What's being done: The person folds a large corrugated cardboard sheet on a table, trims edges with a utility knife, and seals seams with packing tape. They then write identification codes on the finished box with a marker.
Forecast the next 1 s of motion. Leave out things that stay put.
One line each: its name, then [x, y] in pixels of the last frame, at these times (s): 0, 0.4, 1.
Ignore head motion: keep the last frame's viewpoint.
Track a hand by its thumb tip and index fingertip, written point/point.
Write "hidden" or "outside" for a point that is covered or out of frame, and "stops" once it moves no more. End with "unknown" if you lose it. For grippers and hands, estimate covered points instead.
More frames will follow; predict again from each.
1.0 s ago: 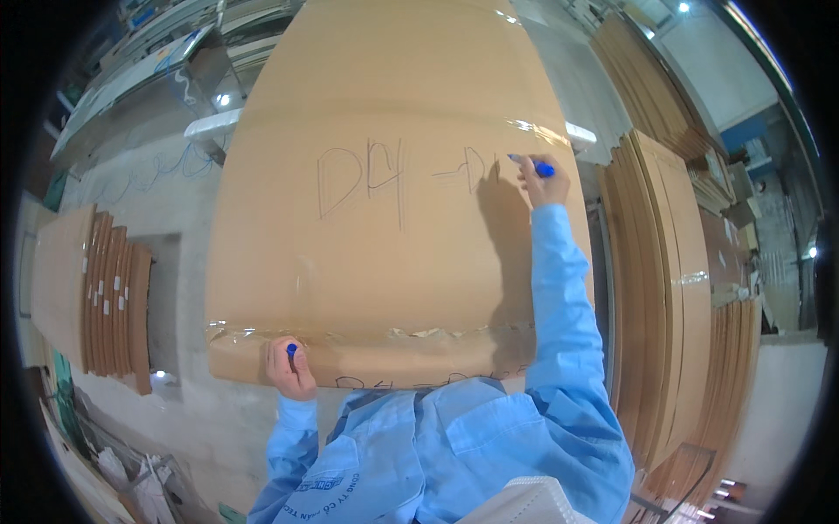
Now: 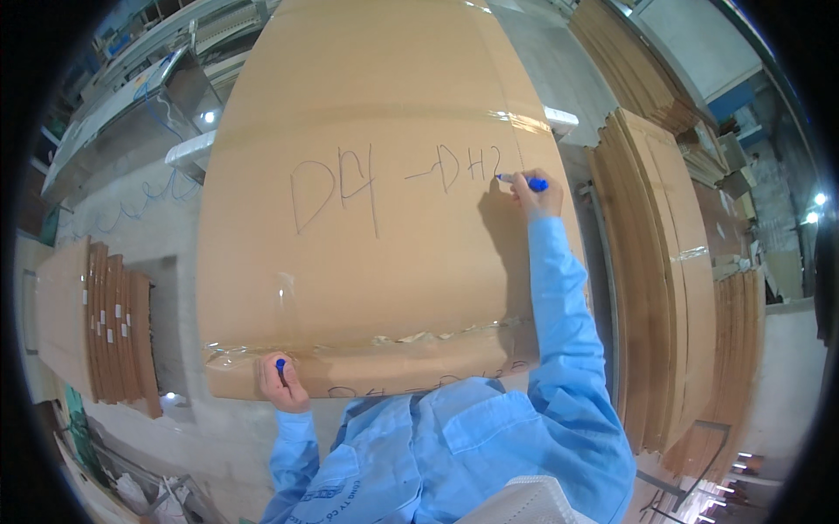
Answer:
blue marker pen: [523, 181] [542, 180] [514, 272]
right hand: [518, 171]/[520, 175] [534, 168]/[536, 173] [515, 273]/[510, 260]

